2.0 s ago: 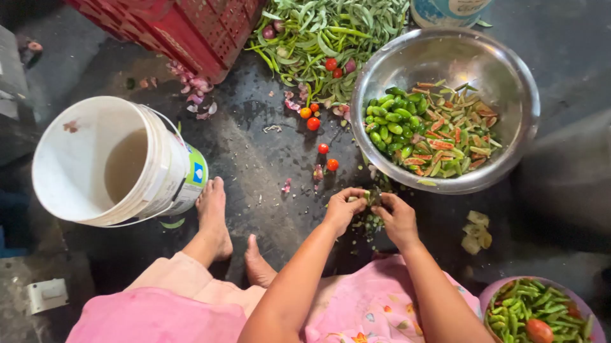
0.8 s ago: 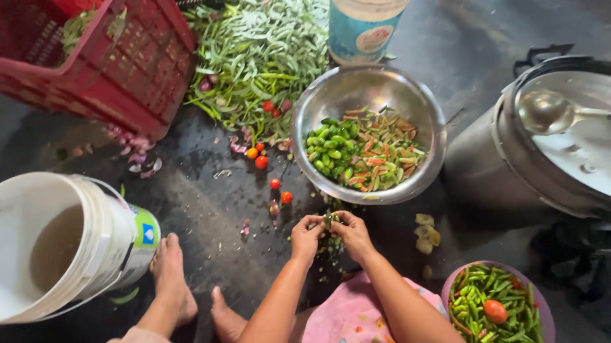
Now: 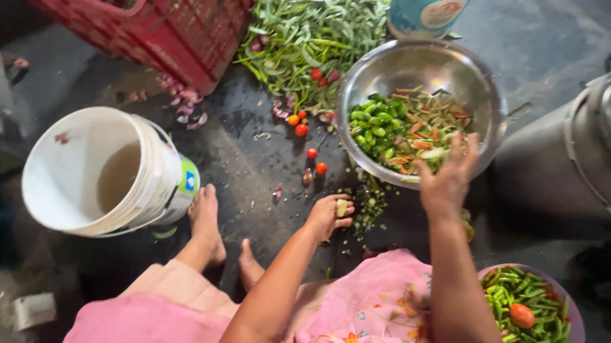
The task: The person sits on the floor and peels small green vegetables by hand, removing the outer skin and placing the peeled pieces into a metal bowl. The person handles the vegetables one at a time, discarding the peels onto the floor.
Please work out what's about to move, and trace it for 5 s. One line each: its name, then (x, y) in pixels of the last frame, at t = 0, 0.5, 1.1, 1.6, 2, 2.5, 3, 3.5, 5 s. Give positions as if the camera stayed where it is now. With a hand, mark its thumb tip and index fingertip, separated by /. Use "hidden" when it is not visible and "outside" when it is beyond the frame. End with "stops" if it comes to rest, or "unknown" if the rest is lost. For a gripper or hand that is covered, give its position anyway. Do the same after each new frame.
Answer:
small green gourd piece: (341, 207) (355, 206) (353, 193) (348, 195) (349, 196) (350, 198) (351, 203) hidden hidden
left hand: (337, 207)/(346, 197) (350, 211)/(353, 199) (345, 196)/(347, 188) (343, 194)/(344, 192) (345, 198)/(347, 192) (346, 196)/(348, 193) (344, 206)/(348, 202) (332, 196)/(332, 194) (339, 206)/(343, 200)
right hand: (420, 168)/(455, 147) (355, 211)/(356, 208) (359, 198)/(362, 192) (355, 197)/(358, 189) (351, 202)/(352, 195) (354, 197)/(354, 194) (348, 208)/(352, 204) (388, 146)/(403, 133) (349, 210)/(350, 204)

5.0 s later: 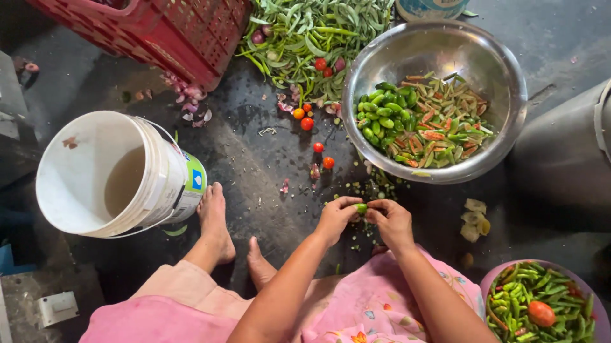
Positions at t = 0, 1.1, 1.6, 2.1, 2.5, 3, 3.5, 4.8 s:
small green gourd: (361, 208) (352, 198) (360, 197) (357, 197) (368, 200) (370, 196) (369, 195) (373, 192)
left hand: (357, 206)/(361, 200) (352, 196)/(358, 192) (358, 198)/(360, 189) (355, 200)/(354, 183) (366, 205)/(367, 190) (365, 201)/(366, 189) (360, 192)/(361, 187) (366, 193)/(368, 189)
right hand: (368, 211)/(369, 205) (372, 204)/(378, 193) (369, 202)/(372, 197) (368, 204)/(376, 198) (372, 208)/(373, 195) (375, 202)/(374, 195) (376, 194)/(371, 194) (374, 197)/(376, 192)

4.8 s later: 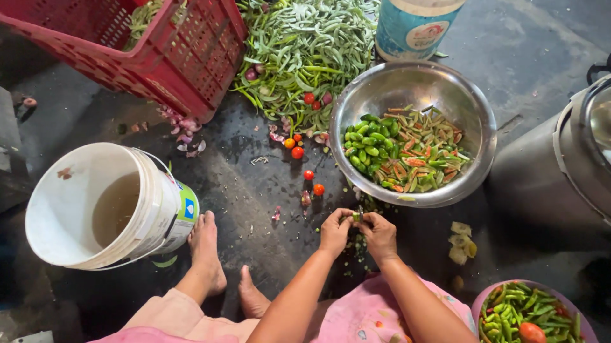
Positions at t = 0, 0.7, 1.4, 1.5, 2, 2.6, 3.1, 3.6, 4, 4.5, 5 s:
small green gourd: (356, 217) (352, 219) (355, 221) (356, 228) (354, 231) (353, 223) (355, 219) (354, 219) (357, 221) stops
right hand: (358, 222)/(359, 217) (355, 223)/(355, 217) (361, 222)/(358, 219) (360, 224)/(356, 224) (349, 238)/(351, 230) (356, 229)/(359, 222) (356, 222)/(359, 216) (356, 228)/(358, 220) (357, 226)/(360, 217) (358, 227)/(359, 219) (359, 220)/(358, 213)

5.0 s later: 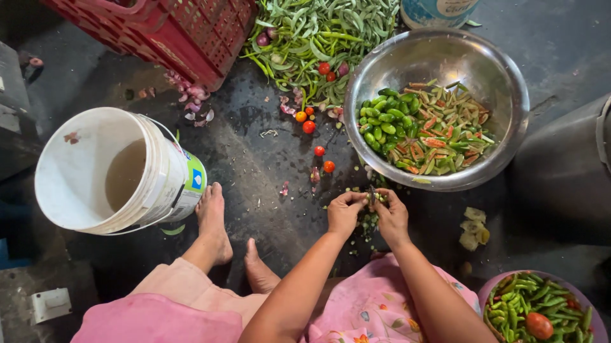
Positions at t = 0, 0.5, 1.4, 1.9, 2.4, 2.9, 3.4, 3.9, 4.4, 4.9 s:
small green gourd: hidden hidden hidden (435, 129) (420, 140) (388, 152) (360, 163) (364, 202) (367, 199) (366, 209)
left hand: (366, 199)/(366, 194) (361, 220)/(367, 215) (335, 195)/(338, 193) (338, 195)/(342, 192) (402, 151)/(395, 134) (378, 165)/(382, 152) (359, 173)/(358, 160) (363, 207)/(362, 195) (367, 201)/(365, 191) (365, 214)/(359, 194)
right hand: (374, 199)/(374, 192) (368, 214)/(371, 207) (413, 142)/(402, 128) (427, 140)/(428, 127) (423, 149)/(424, 131) (387, 178)/(378, 144) (454, 163)/(465, 140) (376, 213)/(381, 204) (378, 203)/(379, 199) (376, 209)/(379, 199)

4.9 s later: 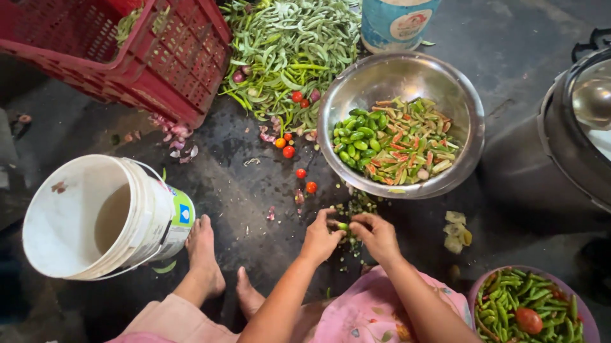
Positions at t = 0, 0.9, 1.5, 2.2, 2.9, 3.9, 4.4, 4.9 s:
small green gourd: (343, 227) (345, 217) (345, 219) (347, 214) (350, 220) (348, 217) stops
left hand: (342, 231)/(334, 212) (343, 223)/(343, 211) (344, 226)/(343, 215) (343, 217)/(344, 210) (346, 224)/(348, 215) (344, 221)/(345, 212) (342, 219)/(342, 212) (345, 217)/(345, 218)

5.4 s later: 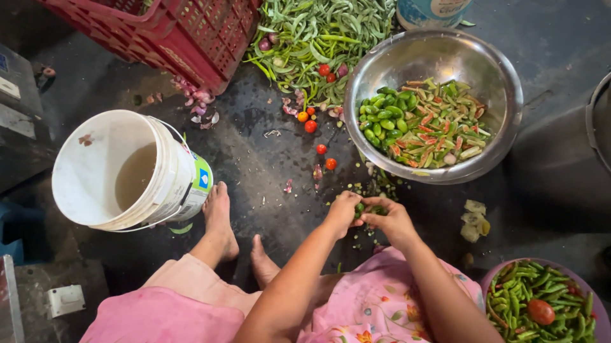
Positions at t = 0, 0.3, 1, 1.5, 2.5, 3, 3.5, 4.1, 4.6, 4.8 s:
small green gourd: (359, 209) (367, 201) (365, 196) (357, 192) (364, 192) (367, 197) stops
left hand: (358, 195)/(361, 199) (363, 198)/(369, 198) (360, 200)/(364, 188) (358, 197)/(357, 191) (362, 195)/(363, 187) (365, 201)/(366, 192) (363, 199)/(365, 192) (364, 199)/(368, 192) (366, 203)/(367, 188) (367, 204)/(368, 195)
right hand: (366, 216)/(366, 205) (372, 205)/(371, 198) (370, 201)/(373, 193) (376, 197)/(378, 188) (373, 199)/(375, 194) (371, 204)/(373, 195) (373, 202)/(372, 194) (371, 204)/(376, 196) stops

